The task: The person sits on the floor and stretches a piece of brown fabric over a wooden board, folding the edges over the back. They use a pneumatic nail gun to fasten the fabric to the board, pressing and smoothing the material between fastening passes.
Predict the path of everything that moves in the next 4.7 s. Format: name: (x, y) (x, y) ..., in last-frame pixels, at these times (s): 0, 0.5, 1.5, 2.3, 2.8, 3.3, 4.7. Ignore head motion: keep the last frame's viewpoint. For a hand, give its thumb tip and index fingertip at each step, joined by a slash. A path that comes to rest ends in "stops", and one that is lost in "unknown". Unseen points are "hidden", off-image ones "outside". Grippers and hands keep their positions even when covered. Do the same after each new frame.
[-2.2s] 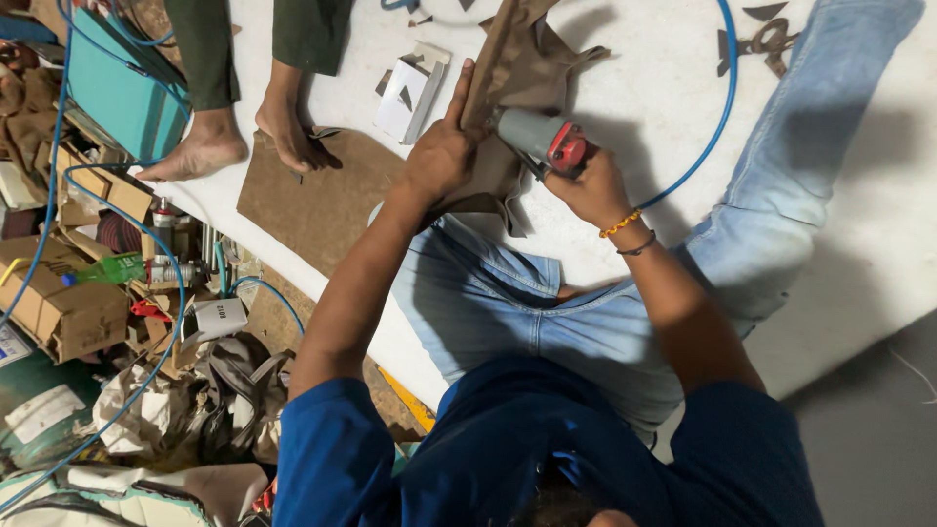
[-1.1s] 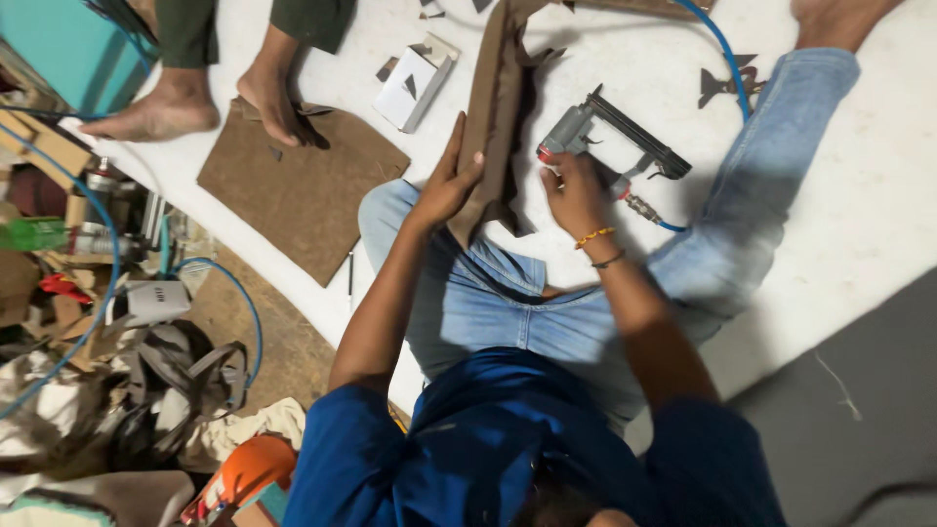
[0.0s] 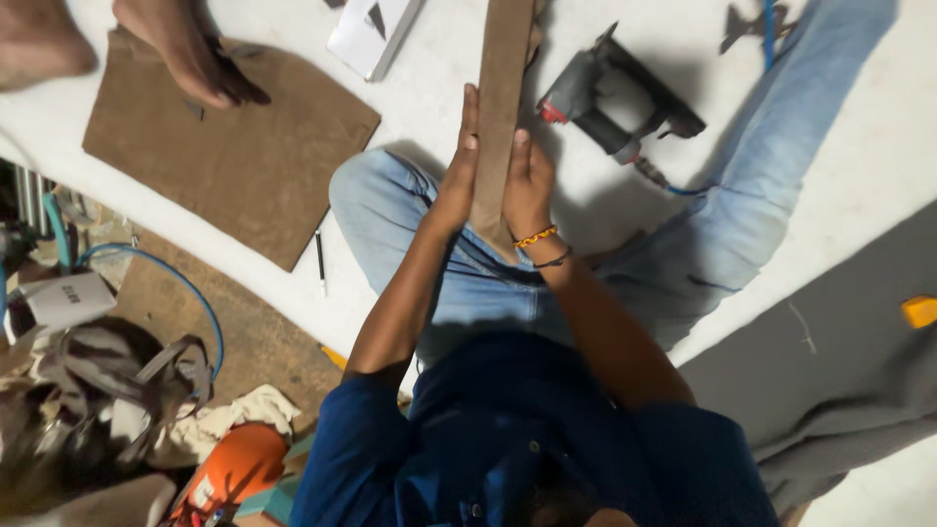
brown fabric-covered wooden board: (501, 100) (502, 101) (491, 91) (481, 76) (473, 76) (475, 72) (535, 61)
gray and red pneumatic nail gun: (611, 105) (611, 105) (611, 105) (604, 87) (551, 134) (583, 90) (617, 99)
left hand: (473, 133)/(470, 83) (459, 75)/(460, 43) (502, 158)/(496, 112) (447, 147)/(472, 87) (444, 145)/(456, 127) (446, 145)/(471, 98) (505, 109)/(499, 55)
right hand: (521, 137)/(495, 144) (524, 141)/(502, 147) (491, 149)/(470, 148) (574, 116)/(596, 87) (543, 160)/(548, 142) (576, 117)/(594, 81) (556, 110)/(543, 109)

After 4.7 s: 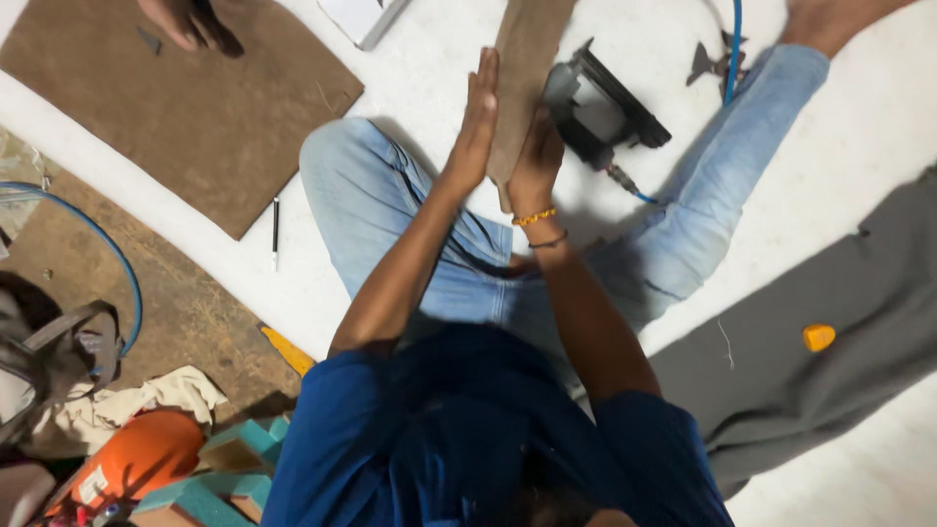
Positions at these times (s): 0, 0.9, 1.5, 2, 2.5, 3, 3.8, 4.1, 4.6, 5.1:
brown fabric-covered wooden board: (526, 62) (521, 88) (483, 52) (481, 33) (480, 36) (487, 39) (501, 59) (508, 78) (508, 59) (496, 55)
gray and red pneumatic nail gun: (600, 105) (600, 105) (600, 105) (592, 102) (516, 166) (611, 87) (600, 100) stops
left hand: (494, 100)/(493, 49) (523, 149)/(526, 111) (463, 133)/(440, 89) (447, 119)/(425, 74) (451, 117)/(410, 69) (456, 136)/(410, 90) (473, 45)/(478, 41) (494, 86)/(488, 28) (496, 145)/(514, 91) (461, 155)/(486, 92)
right hand: (539, 112)/(524, 111) (520, 133)/(505, 121) (484, 106)/(476, 115) (571, 125)/(583, 108) (513, 194)/(516, 171) (581, 118)/(594, 100) (524, 98)/(500, 87) (518, 118)/(495, 108) (506, 109)/(485, 103) (529, 95)/(539, 103)

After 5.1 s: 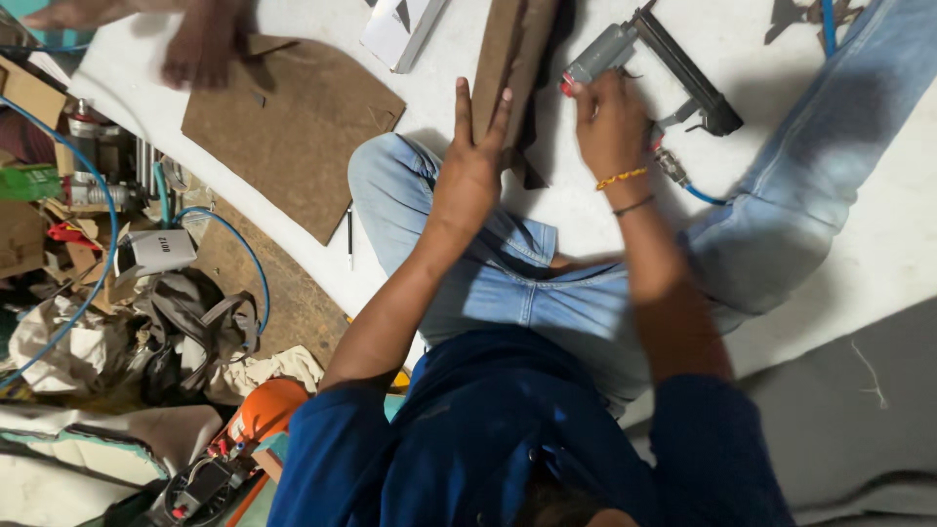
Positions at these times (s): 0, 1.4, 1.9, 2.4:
brown fabric-covered wooden board: (517, 56) (502, 43) (494, 42) (507, 43)
gray and red pneumatic nail gun: (644, 81) (557, 135) (544, 150) (624, 90)
left hand: (495, 158)/(507, 93) (462, 126)/(435, 61) (455, 133)/(398, 94) (498, 150)/(431, 105)
right hand: (575, 87)/(589, 94) (559, 166)/(567, 146) (548, 177)/(555, 164) (614, 126)/(632, 96)

